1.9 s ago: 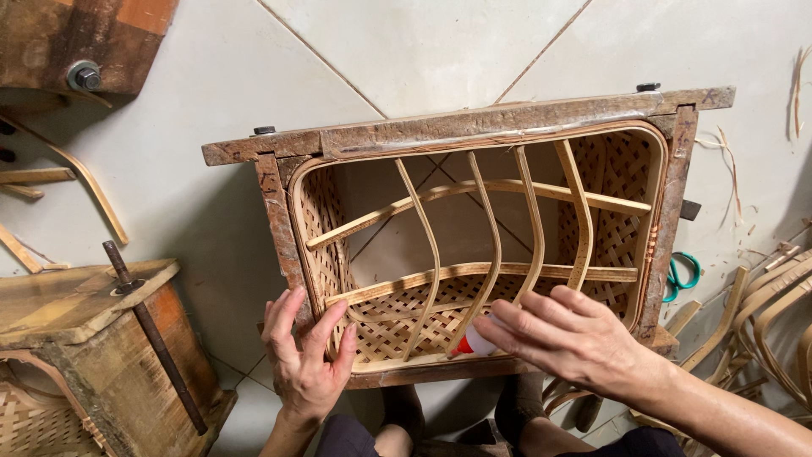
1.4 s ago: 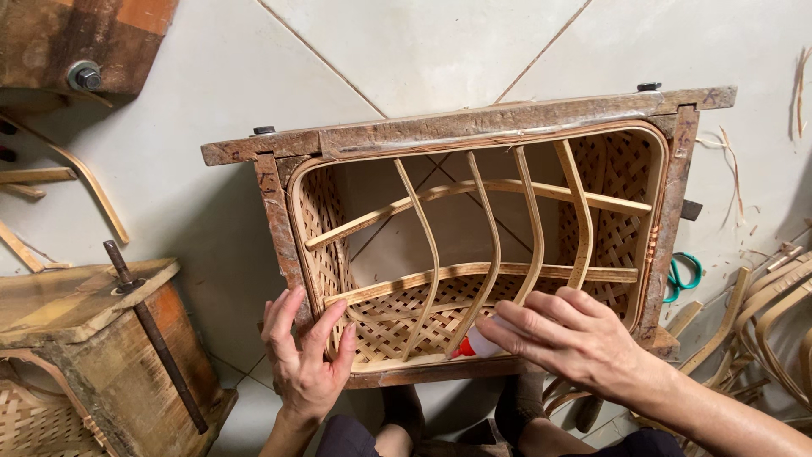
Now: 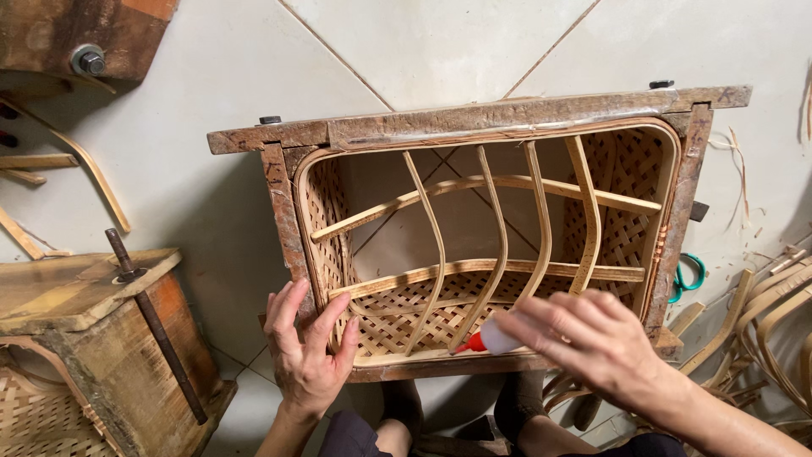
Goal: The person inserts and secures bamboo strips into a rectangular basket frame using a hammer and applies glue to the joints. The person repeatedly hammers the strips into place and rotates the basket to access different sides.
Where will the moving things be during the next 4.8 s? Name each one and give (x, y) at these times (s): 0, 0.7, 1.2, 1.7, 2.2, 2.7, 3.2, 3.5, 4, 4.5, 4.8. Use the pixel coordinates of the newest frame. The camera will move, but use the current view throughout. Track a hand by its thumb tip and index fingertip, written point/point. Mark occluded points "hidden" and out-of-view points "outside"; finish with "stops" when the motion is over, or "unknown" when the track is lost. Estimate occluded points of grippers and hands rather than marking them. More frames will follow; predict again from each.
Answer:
white glue bottle with red nozzle: (497, 336) (770, 279) (702, 259) (673, 241) (673, 238) (674, 260) (678, 281) (677, 289) (666, 305) (662, 337) (656, 338)
left hand: (357, 320)/(342, 296) (350, 317)/(335, 298) (312, 228)/(290, 205) (291, 281)/(268, 256) stops
right hand: (532, 331)/(501, 313) (732, 290)/(757, 252) (676, 277)/(712, 246) (651, 246)/(706, 221) (655, 244)/(703, 218) (658, 262)/(699, 239) (662, 286)/(706, 261) (661, 292)/(703, 269) (648, 311)/(688, 287) (643, 338)/(684, 317) (639, 341)/(677, 321)

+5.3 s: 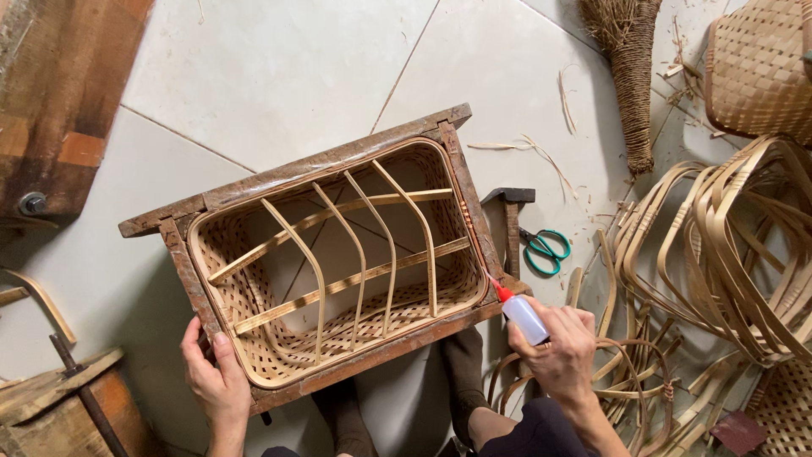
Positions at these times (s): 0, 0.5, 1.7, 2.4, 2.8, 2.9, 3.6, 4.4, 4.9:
white glue bottle with red nozzle: (523, 317) (496, 315) (495, 314) (454, 325) (488, 314) (481, 317) (420, 338) (406, 344) (402, 344)
right hand: (511, 324)/(527, 294) (508, 328)/(488, 297) (509, 322)/(488, 291) (484, 330)/(448, 303) (506, 323)/(480, 294) (495, 325)/(472, 297) (446, 338)/(411, 317) (429, 343)/(395, 325) (432, 344)/(393, 323)

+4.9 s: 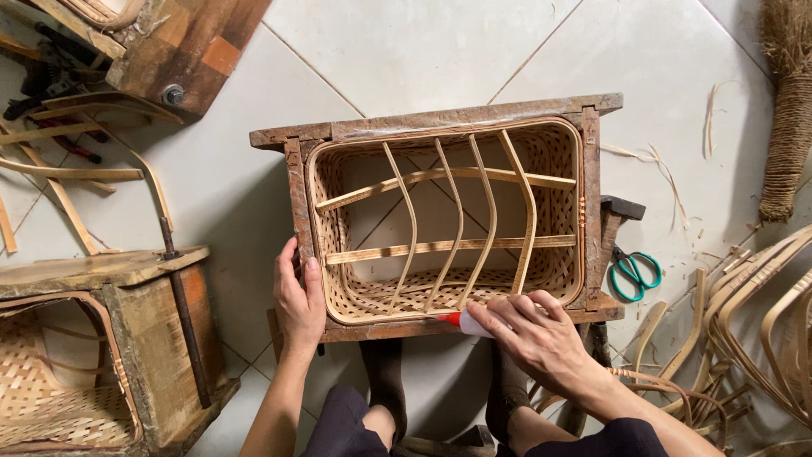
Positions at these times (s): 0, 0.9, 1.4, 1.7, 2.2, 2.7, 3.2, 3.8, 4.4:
white glue bottle with red nozzle: (476, 321) (445, 323) (464, 325) (423, 325) (422, 325) (475, 330) (346, 324) (345, 317) (351, 339)
left hand: (311, 260)/(294, 239) (312, 259)/(297, 238) (313, 258)/(298, 238) (313, 257)/(298, 238) (314, 257)/(300, 237) (312, 273)/(308, 258) (292, 282)/(288, 262) (299, 280)/(295, 261) (297, 281)/(294, 264)
right hand: (504, 330)/(474, 299) (467, 328)/(441, 300) (489, 336)/(461, 301) (449, 335)/(420, 302) (447, 329)/(418, 301) (474, 358)/(461, 312) (344, 336)/(340, 334) (346, 324)/(339, 328) (353, 343)/(344, 355)

